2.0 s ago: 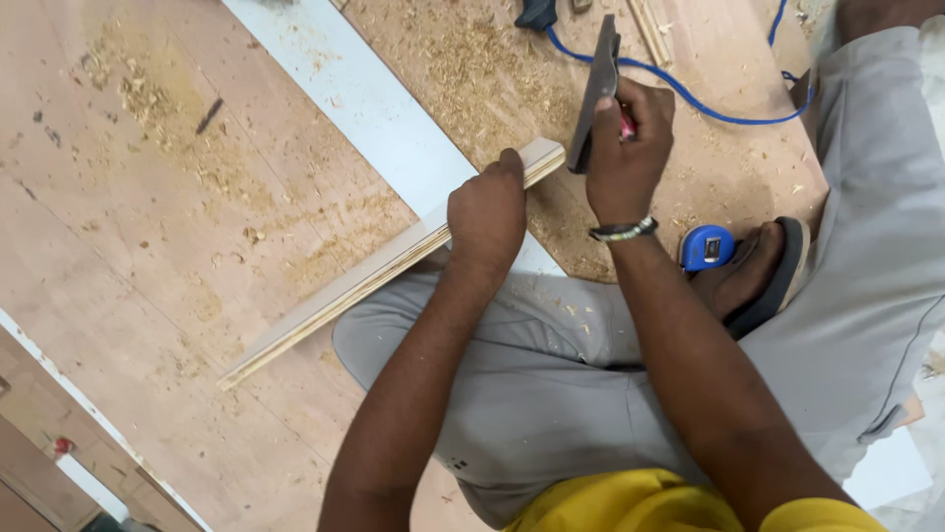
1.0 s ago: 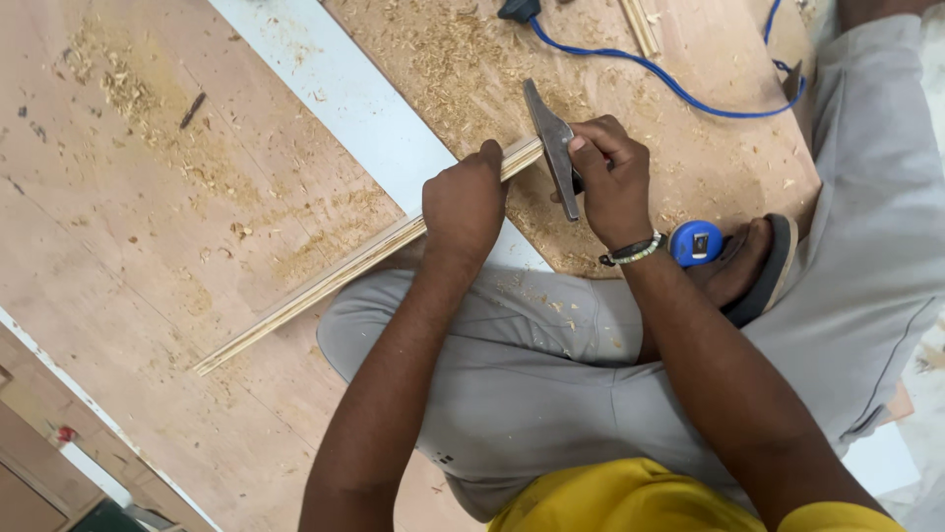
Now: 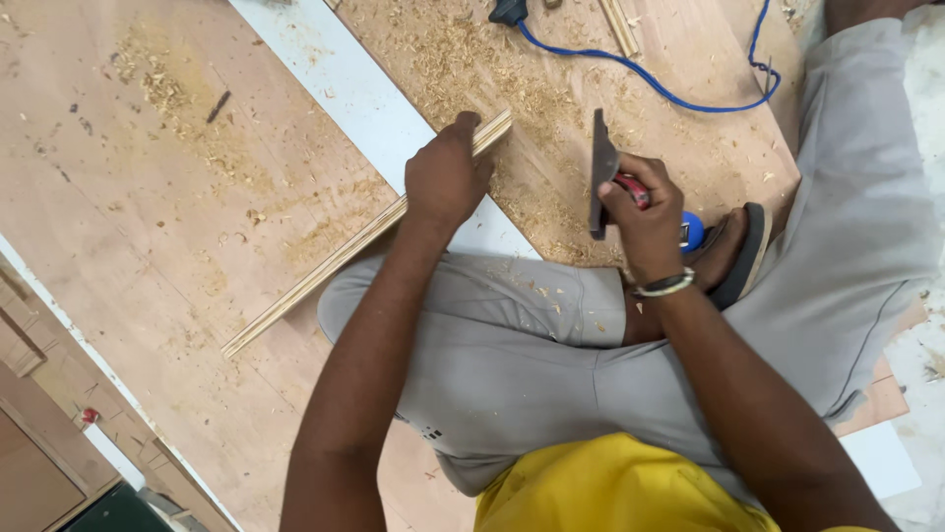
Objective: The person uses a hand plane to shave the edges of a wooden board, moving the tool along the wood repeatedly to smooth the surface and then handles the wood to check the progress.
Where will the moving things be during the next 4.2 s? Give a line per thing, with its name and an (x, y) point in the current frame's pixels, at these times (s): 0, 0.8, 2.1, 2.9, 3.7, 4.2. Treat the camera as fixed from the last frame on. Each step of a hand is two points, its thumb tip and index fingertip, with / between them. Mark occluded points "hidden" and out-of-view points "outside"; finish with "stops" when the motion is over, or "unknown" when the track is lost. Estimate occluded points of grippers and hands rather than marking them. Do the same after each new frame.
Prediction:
metal hand plane: (607, 173) (609, 92) (635, 157) (616, 177) (525, 190) (504, 161)
plywood board with hole: (369, 232) (379, 248) (379, 249) (392, 246) (379, 236) (375, 228)
left hand: (485, 157)/(467, 125) (454, 195)/(458, 188) (450, 193)/(446, 177) (466, 212)/(432, 188) (469, 147)/(461, 149) (457, 141)/(453, 149)
right hand: (603, 188)/(604, 166) (591, 113)/(610, 101) (637, 169)/(649, 152) (642, 168)/(626, 162) (529, 177)/(534, 181) (509, 145)/(520, 154)

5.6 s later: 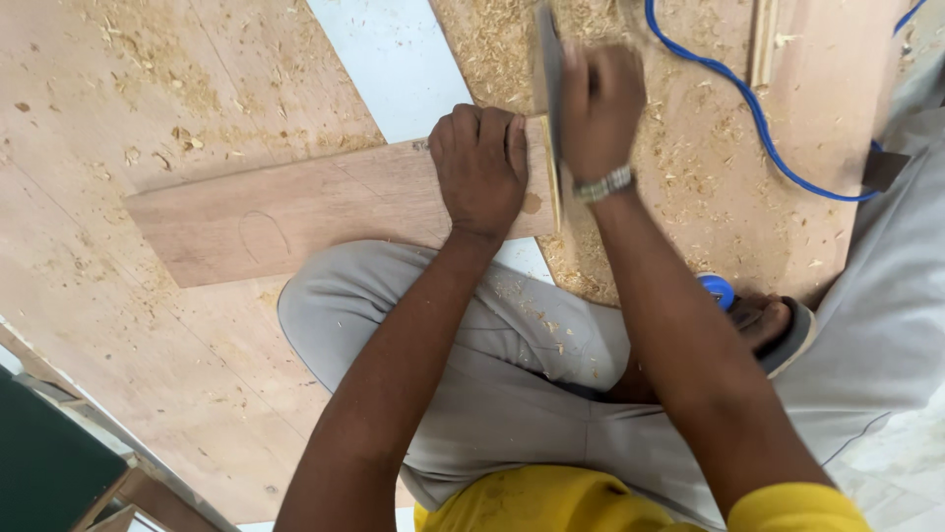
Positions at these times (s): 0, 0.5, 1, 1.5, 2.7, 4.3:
metal hand plane: (552, 81) (636, 210) (625, 210) (631, 212) (603, 213) (603, 208)
plywood board with hole: (351, 204) (380, 225) (387, 213) (388, 211) (409, 241) hidden
left hand: (520, 118)/(506, 122) (503, 115)/(496, 112) (520, 182)/(549, 163) (505, 208)/(541, 173) (528, 186)/(462, 132) unknown
right hand: (574, 66)/(583, 94) (661, 189)/(659, 205) (646, 184)/(649, 200) (648, 188)/(651, 201) (617, 188)/(625, 204) (608, 191)/(626, 208)

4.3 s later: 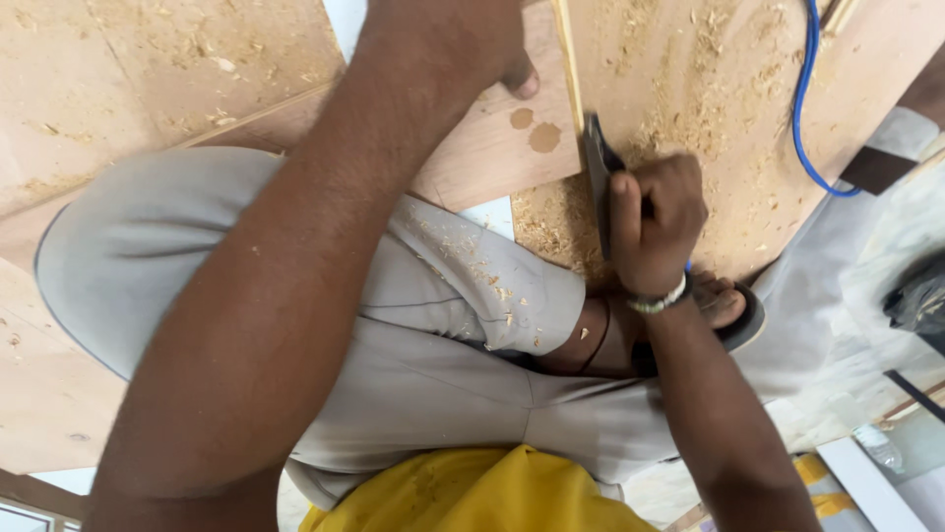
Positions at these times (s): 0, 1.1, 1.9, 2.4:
metal hand plane: (602, 185) (597, 194) (645, 210) (688, 175)
plywood board with hole: hidden (280, 146) (219, 158) (306, 134)
right hand: (616, 163)/(632, 190) (618, 173)/(622, 193) (702, 180)/(657, 182) (749, 179)/(688, 144)

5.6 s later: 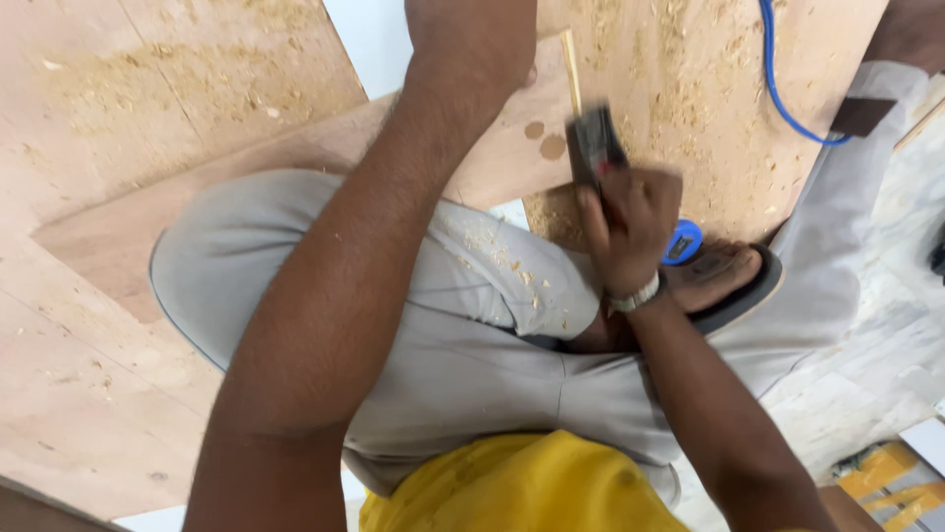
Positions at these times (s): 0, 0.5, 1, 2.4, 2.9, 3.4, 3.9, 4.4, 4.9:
metal hand plane: (602, 163) (600, 202) (600, 161) (592, 33) outside (583, 42) (585, 2) (594, 102) (602, 156)
plywood board with hole: (313, 155) (308, 148) (324, 142) (342, 146) (332, 142) (339, 145) (310, 127) (323, 134) (350, 147)
left hand: (516, 39)/(498, 24) (518, 34)/(499, 17) (527, 25)/(500, 10) (520, 41)/(505, 38) (526, 45)/(510, 37) (516, 37)/(502, 33) (527, 39)/(511, 35) (528, 48)/(514, 41) (526, 50)/(514, 46)
right hand: (580, 178)/(602, 164) (574, 215)/(596, 203) (577, 193)/(595, 182) (574, 77)/(599, 64) (578, 37)/(601, 25) (573, 87)/(595, 74) (558, 49)/(584, 36) (573, 127)/(595, 122) (579, 173)/(599, 152)

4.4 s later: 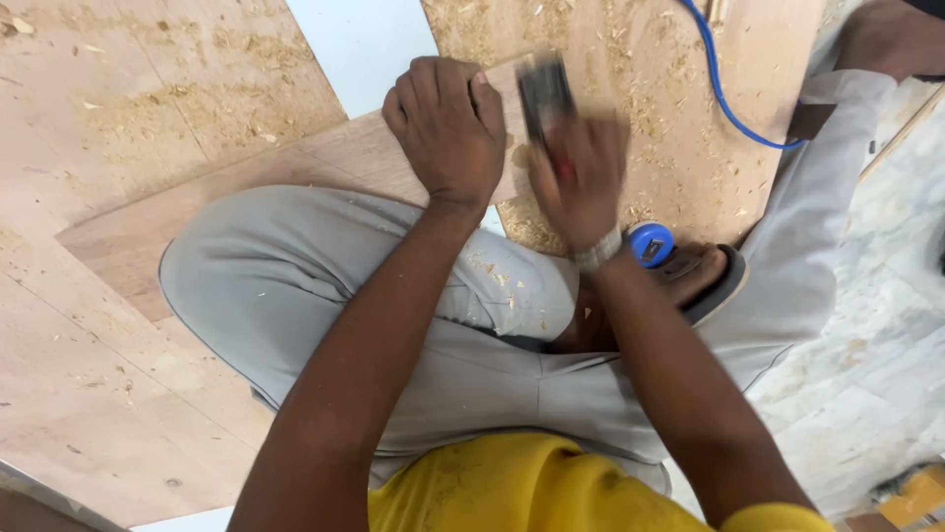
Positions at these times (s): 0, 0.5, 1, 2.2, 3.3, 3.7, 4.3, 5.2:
metal hand plane: (552, 121) (566, 168) (615, 190) (557, 16) (675, 239) (674, 235) (670, 225) (663, 218)
plywood board with hole: (313, 170) (344, 179) (389, 190) (408, 196) (435, 221) (419, 222) (427, 211) (462, 235)
left hand: (484, 82)/(472, 78) (481, 84)/(472, 82) (479, 84)/(469, 78) (500, 101)/(486, 94) (535, 190)/(533, 159) (511, 178)/(528, 166) (506, 187)/(536, 155) (565, 191)/(564, 175)
right hand: (536, 145)/(555, 139) (548, 184)/(562, 165) (597, 213)/(613, 203) (543, 63)/(566, 45) (698, 236)/(679, 231) (695, 231)/(677, 233) (689, 220)/(675, 220) (683, 218)/(671, 217)

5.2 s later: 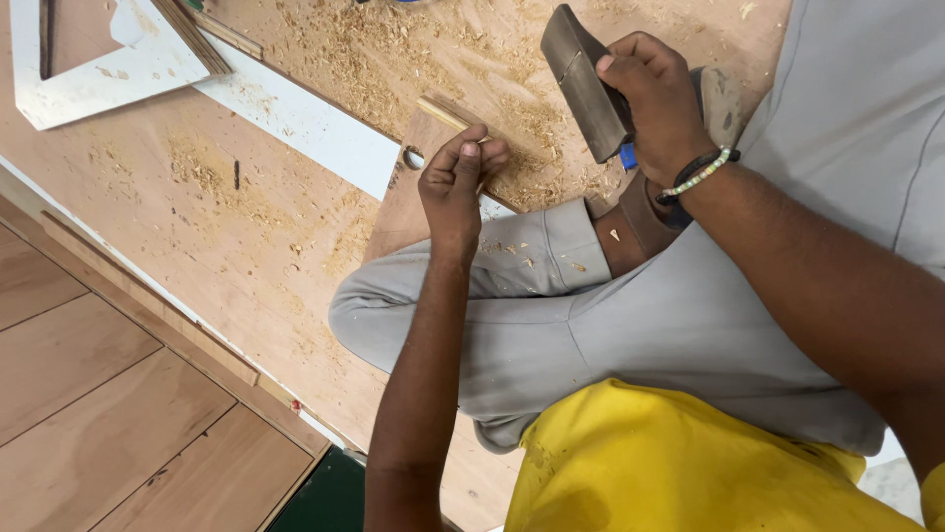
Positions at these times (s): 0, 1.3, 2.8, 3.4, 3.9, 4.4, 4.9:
metal hand plane: (586, 83) (591, 101) (594, 105) (592, 102) (590, 99) (597, 82) (606, 77)
plywood board with hole: (405, 225) (422, 228) (417, 228) (420, 225) (421, 222) (423, 222) (376, 216)
left hand: (470, 144)/(481, 130) (430, 95)/(434, 129) (428, 95)/(435, 131) (469, 122)/(412, 111) (499, 139)/(415, 124) (488, 153)/(415, 109) (366, 144)/(327, 146)
right hand: (605, 64)/(602, 72) (612, 82)/(606, 90) (611, 88)/(605, 94) (610, 84)/(607, 90) (609, 82)/(608, 89) (613, 63)/(609, 69) (622, 55)/(617, 62)

